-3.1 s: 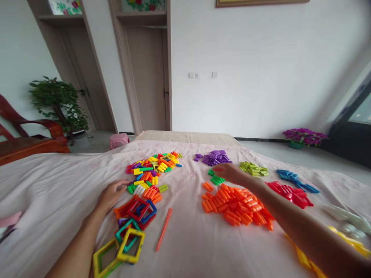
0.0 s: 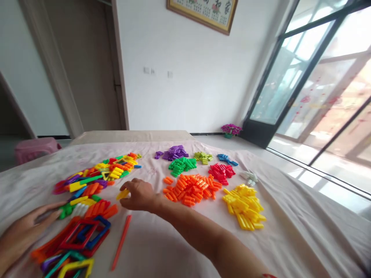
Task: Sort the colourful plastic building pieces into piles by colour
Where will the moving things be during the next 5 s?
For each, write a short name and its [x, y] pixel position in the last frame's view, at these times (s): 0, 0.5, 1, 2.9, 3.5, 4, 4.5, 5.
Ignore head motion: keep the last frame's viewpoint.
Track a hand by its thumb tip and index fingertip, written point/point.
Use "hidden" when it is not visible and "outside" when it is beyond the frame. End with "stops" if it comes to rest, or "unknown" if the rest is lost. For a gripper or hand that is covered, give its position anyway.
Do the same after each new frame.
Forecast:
yellow ribbed block: [122, 195] [228, 188] hidden hidden hidden hidden hidden hidden
orange ribbed block: hidden hidden hidden [97, 208] [103, 203] [129, 189] [132, 189] [165, 202]
orange ribbed block: [109, 212] [109, 212] [109, 212] [109, 212] [109, 212] [109, 212] [109, 212] [118, 204]
right hand: [122, 201]/[123, 189] [229, 192]/[226, 181] [201, 196]/[194, 192] [169, 178]/[168, 181] [163, 235]/[152, 230] [164, 236]/[155, 232] [165, 235]/[155, 233] [175, 228]/[175, 235]

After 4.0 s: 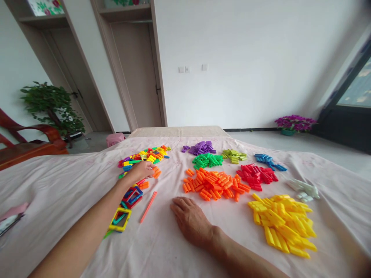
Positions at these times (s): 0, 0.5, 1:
orange ribbed block: [156, 172] [157, 172] [180, 188]
left hand: [155, 173]/[156, 170] [158, 176]/[158, 173] [150, 184]/[150, 182]
right hand: [176, 214]/[170, 209] [177, 214]/[170, 210] [184, 210]/[185, 217]

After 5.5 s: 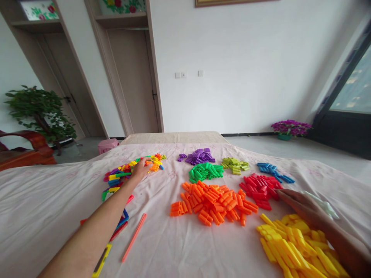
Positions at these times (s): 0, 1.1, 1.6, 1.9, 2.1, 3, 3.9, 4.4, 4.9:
orange three-tube block: [148, 163] [207, 237] stops
small orange block: hidden [157, 161] [176, 190] [200, 225] stops
yellow tube block: hidden hidden hidden [158, 168] [158, 167] [228, 205] hidden hidden hidden
yellow three-tube block: hidden hidden hidden hidden hidden [169, 165] [162, 160] [169, 164] [274, 244]
left hand: [153, 165]/[153, 162] [158, 167]/[161, 163] [183, 174]/[186, 170] [157, 171]/[160, 166] [157, 170]/[159, 167] [233, 209]/[239, 206] [164, 162]/[163, 161] [172, 164]/[171, 163] [253, 233]/[245, 213]

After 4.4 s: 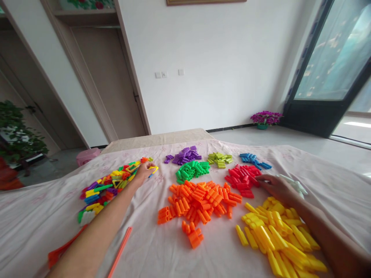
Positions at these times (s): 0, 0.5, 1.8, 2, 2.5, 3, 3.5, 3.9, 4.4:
yellow three-tube block: [153, 168] [247, 241] hidden hidden hidden hidden hidden hidden hidden
small yellow block: hidden [149, 173] [149, 173] [149, 173] [149, 173] [149, 173] [149, 173] [151, 172] [184, 190]
left hand: [157, 168]/[156, 167] [236, 227]/[228, 207] [219, 153]/[217, 149] [214, 159]/[210, 156] outside [193, 195]/[196, 187] [138, 173]/[139, 172] [154, 174]/[154, 172] [192, 195]/[192, 189]

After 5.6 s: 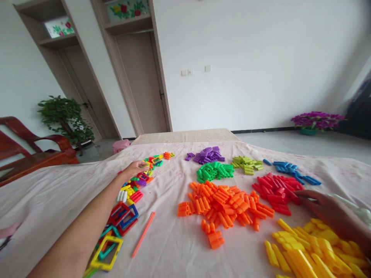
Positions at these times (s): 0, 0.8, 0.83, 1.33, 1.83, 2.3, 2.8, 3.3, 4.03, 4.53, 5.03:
bunch of triangular magnetic tiles: hidden [166, 179] [166, 180] [173, 188] [176, 187] [178, 187] [179, 181] stops
small orange peg: hidden hidden hidden [163, 186] hidden hidden hidden hidden [161, 188] [148, 164] [151, 165]

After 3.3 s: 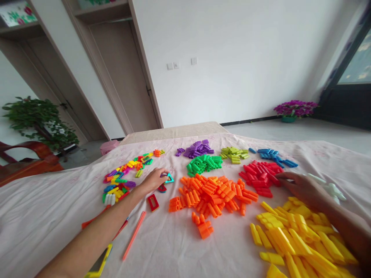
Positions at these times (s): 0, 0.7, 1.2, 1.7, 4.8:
small orange peg: hidden [151, 186] [137, 163] [140, 164] hidden
left hand: [167, 177]/[169, 173] [151, 189]/[152, 185] [140, 165]/[138, 165] [143, 167]/[140, 165] [95, 189]/[98, 186]
right hand: [280, 181]/[276, 179] [280, 181]/[276, 179] [280, 181]/[276, 179] [280, 181]/[276, 179] [182, 158]/[180, 157]

